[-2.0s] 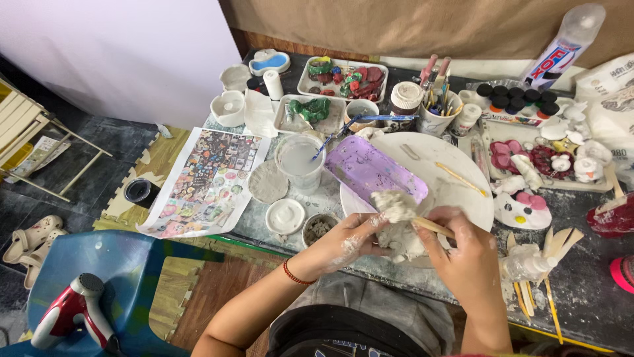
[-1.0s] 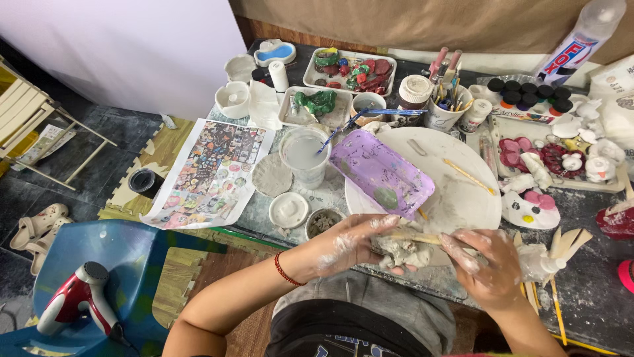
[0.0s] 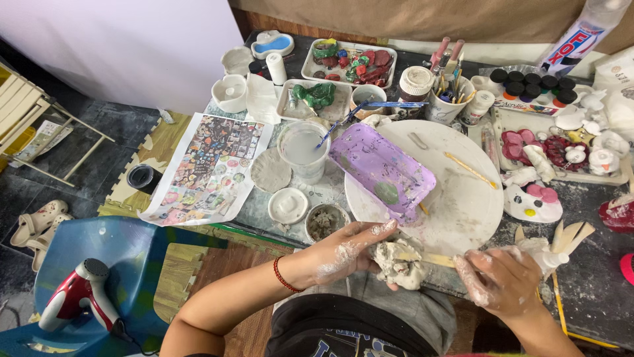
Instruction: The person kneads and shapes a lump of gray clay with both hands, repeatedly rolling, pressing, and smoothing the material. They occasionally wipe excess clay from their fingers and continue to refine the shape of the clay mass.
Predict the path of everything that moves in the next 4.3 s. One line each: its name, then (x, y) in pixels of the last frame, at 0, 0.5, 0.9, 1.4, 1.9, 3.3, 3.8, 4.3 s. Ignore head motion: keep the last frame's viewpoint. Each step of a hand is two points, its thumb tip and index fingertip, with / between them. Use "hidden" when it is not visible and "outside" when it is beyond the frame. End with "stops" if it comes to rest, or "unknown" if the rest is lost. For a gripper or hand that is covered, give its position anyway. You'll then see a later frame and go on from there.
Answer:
lump of gray clay: (398, 264) (387, 243) (396, 232) (402, 230) (403, 233) (403, 239) stops
wide wooden sculpting tool: (432, 259) (466, 222) (457, 205) (472, 209) stops
left hand: (385, 222)/(396, 230) (365, 215)/(389, 220) (380, 258)/(397, 213) (381, 255)/(398, 212) (386, 260)/(402, 215) (375, 243)/(404, 219) (374, 239)/(407, 221) (369, 235)/(399, 222)
right hand: (460, 257)/(456, 258) (485, 244)/(499, 233) (459, 242)/(471, 215) (434, 255)/(443, 244) (430, 264)/(437, 245) (444, 277)/(457, 250) (469, 271)/(479, 261) (464, 273)/(470, 265)

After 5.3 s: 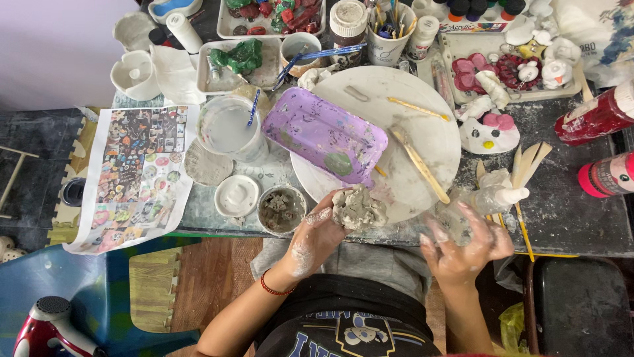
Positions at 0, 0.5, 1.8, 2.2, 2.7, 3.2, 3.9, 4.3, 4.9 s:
lump of gray clay: (359, 208) (367, 219) stops
left hand: (329, 210)/(356, 189) (340, 227)/(365, 202) (344, 234)/(365, 199) (346, 235)/(366, 199) (340, 231)/(364, 197) (345, 228)/(366, 198) (350, 226)/(365, 197) (371, 238)/(365, 200) (375, 238)/(367, 200)
right hand: (419, 226)/(428, 212) (404, 250)/(415, 244) (388, 237)/(397, 231) (387, 237)/(396, 229) (390, 228)/(396, 225) (394, 230)/(397, 223) (390, 229)/(394, 223) (381, 233)/(388, 223) (391, 236)/(396, 225)

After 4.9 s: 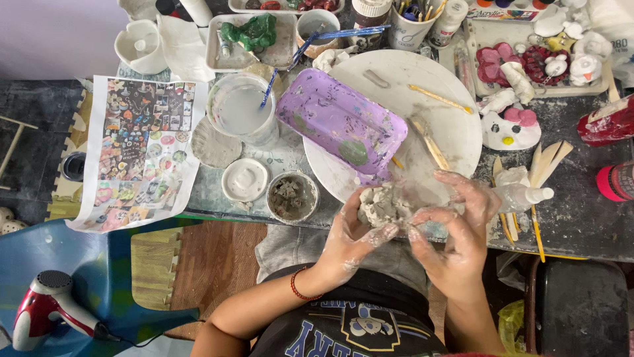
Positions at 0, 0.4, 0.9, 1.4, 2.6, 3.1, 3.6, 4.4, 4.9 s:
lump of gray clay: (383, 206) (382, 205) (368, 200) (367, 198) (381, 218) (385, 222) (384, 220) (385, 220) (374, 207)
left hand: (390, 231)/(383, 192) (379, 227)/(368, 186) (355, 215)/(362, 183) (354, 209)/(365, 183) (372, 233)/(376, 200) (375, 232)/(383, 202) (379, 244)/(376, 204) (379, 244)/(376, 204) (369, 224)/(369, 191)
right hand: (409, 231)/(415, 220) (445, 224)/(448, 212) (438, 218)/(452, 206) (433, 223)/(436, 215) (404, 259)/(416, 210) (412, 243)/(417, 212) (404, 232)/(423, 226) (412, 235)/(431, 219) (464, 231)/(460, 227)

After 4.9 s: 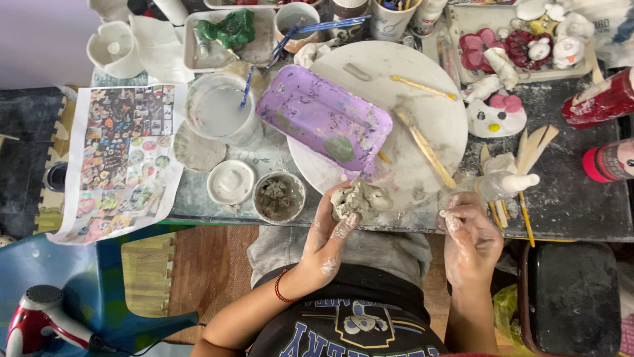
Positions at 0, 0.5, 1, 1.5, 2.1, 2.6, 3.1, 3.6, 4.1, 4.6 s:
lump of gray clay: (361, 201) (360, 198) (356, 196) (379, 215) (381, 226) (396, 232) (391, 237) (399, 250) (398, 254) (393, 248)
left hand: (356, 219)/(354, 186) (354, 216)/(354, 184) (349, 216)/(347, 182) (366, 221)/(376, 194) (370, 233)/(379, 199) (383, 255)/(387, 205) (392, 260)/(402, 234) (387, 269)/(397, 238) (389, 270)/(408, 237) (367, 223)/(409, 216)
right hand: (451, 220)/(447, 216) (471, 229)/(459, 229) (469, 239)/(465, 253) (412, 247)/(416, 196) (415, 251)/(387, 183) (400, 258)/(397, 219) (411, 298)/(409, 198) (400, 287)/(386, 214) (403, 275)/(387, 220) (435, 285)/(379, 237)

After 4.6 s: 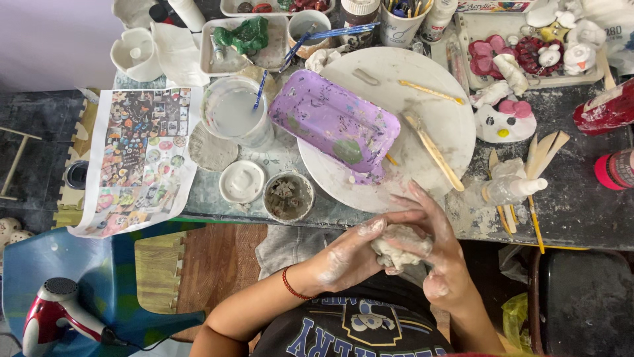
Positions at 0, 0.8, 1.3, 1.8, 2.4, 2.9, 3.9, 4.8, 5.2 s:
lump of gray clay: (401, 247) (396, 247) (456, 214) (469, 240) (378, 226) (399, 230) (492, 236) (354, 203) (366, 220)
left hand: (376, 223)/(417, 217) (405, 258)/(411, 220) (352, 251)/(355, 174) (341, 183)/(396, 143) (358, 182)/(372, 211) (356, 190)/(399, 195) (333, 173)/(404, 143) (324, 168)/(347, 175) (349, 167)/(358, 209)
right hand: (442, 283)/(388, 237) (407, 285)/(440, 211) (481, 216)/(455, 211) (483, 264)/(449, 230) (443, 292)/(452, 232) (397, 287)/(429, 215) (556, 252)/(512, 243) (385, 290)/(358, 222) (476, 330)/(427, 251)

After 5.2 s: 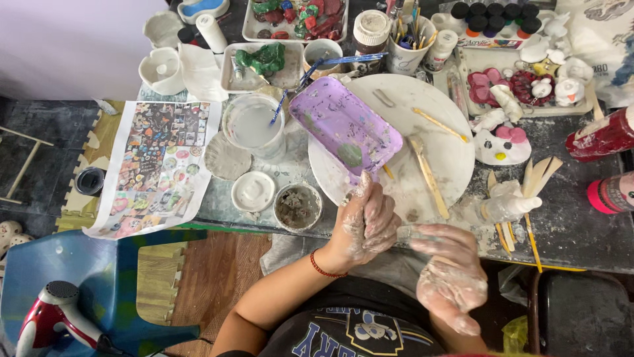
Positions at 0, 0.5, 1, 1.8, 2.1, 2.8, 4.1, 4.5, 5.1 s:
lump of gray clay: (374, 226) (415, 230) (501, 224) (378, 199) (375, 224) (432, 233) (450, 228) (381, 207) (378, 218)
left hand: (360, 176)/(367, 216) (340, 231)/(428, 207) (330, 189)/(391, 149) (347, 179)/(383, 160) (374, 181)/(381, 205) (355, 214)/(437, 199) (377, 200)/(428, 167) (373, 168)/(393, 184) (372, 183)/(367, 217)
right hand: (479, 333)/(432, 257) (400, 274)/(440, 214) (488, 224)/(506, 215) (392, 315)/(364, 225) (478, 324)/(419, 239) (407, 252)/(451, 205) (430, 275)/(421, 219) (423, 306)/(414, 254) (440, 249)/(458, 205)

